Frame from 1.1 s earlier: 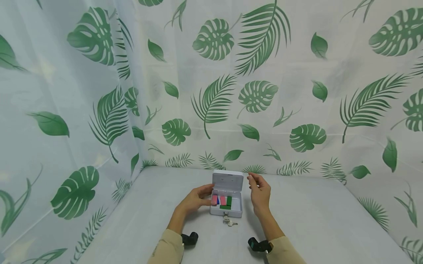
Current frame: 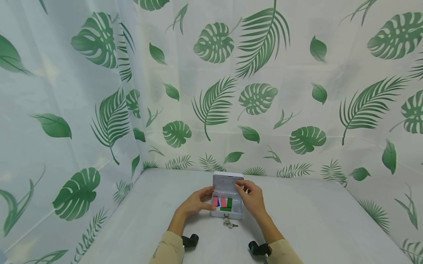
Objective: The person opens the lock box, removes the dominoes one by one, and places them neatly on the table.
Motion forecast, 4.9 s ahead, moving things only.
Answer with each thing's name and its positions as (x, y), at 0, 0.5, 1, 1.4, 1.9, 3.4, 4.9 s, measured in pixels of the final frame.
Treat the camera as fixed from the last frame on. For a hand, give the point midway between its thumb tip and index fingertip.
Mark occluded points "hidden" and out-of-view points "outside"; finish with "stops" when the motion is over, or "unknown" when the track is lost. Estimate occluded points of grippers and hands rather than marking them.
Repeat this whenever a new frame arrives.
right hand: (243, 184) (239, 190) (237, 194) (237, 198) (236, 200) (235, 203) (236, 206)

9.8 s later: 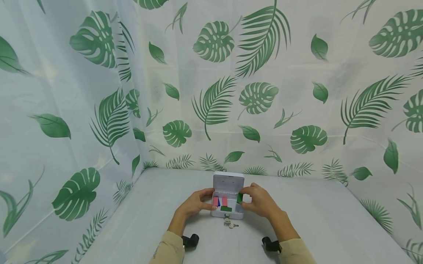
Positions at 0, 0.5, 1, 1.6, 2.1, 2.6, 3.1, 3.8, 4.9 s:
green domino: (239, 198) (245, 197) (248, 198) (250, 200) (251, 203) (250, 204) stops
right hand: (247, 198) (251, 198) (255, 198) (257, 200) (258, 203) (258, 204) (257, 206) (256, 206) (255, 204)

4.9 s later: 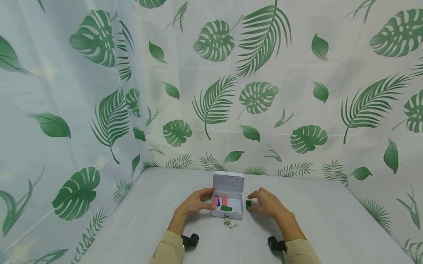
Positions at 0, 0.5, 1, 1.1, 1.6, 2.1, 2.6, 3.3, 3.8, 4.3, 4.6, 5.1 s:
right hand: (255, 203) (252, 197) (246, 195) (245, 195) (241, 193) (237, 194) (235, 197) (233, 200) stops

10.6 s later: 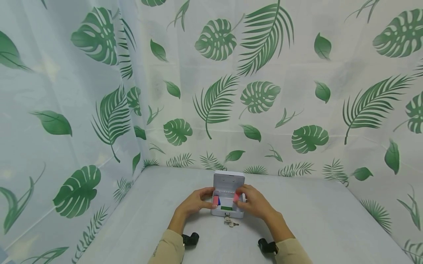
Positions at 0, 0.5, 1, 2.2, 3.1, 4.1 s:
pink domino: (236, 198) (239, 198) (242, 198) (249, 200) (252, 201) (256, 203)
right hand: (242, 197) (245, 197) (249, 197) (255, 200) (258, 201) (261, 205)

